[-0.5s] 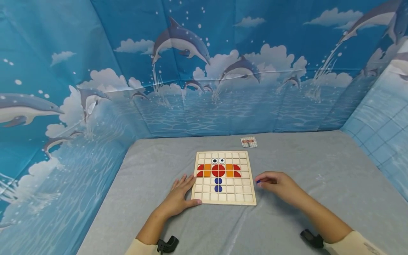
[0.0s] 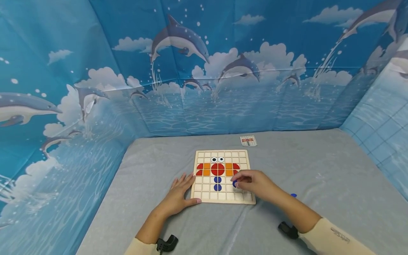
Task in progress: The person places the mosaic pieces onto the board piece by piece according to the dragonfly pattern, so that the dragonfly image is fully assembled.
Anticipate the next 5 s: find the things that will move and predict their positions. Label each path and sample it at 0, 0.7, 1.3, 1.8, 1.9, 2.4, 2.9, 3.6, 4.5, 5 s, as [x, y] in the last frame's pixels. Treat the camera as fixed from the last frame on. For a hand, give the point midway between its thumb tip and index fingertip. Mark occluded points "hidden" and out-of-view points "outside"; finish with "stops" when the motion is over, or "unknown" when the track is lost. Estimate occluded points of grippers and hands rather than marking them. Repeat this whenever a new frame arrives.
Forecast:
blue semicircle mosaic piece: [235, 184] [218, 190] [217, 193] stops
right hand: [241, 184] [224, 190] [223, 191] [222, 194] [223, 194] [221, 192] [241, 183] [276, 186] [295, 195] [299, 198]

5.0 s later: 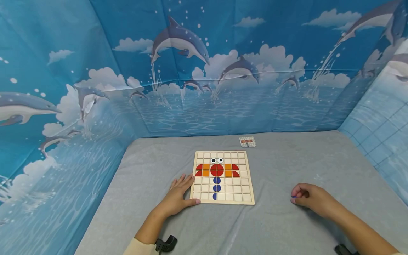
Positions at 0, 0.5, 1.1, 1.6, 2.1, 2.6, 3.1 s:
blue semicircle mosaic piece: [293, 198] [282, 191] [260, 179] [244, 178] [227, 186] [220, 194] [219, 197]
right hand: [298, 198] [287, 192] [264, 179] [249, 177] [234, 185] [227, 192] [227, 194]

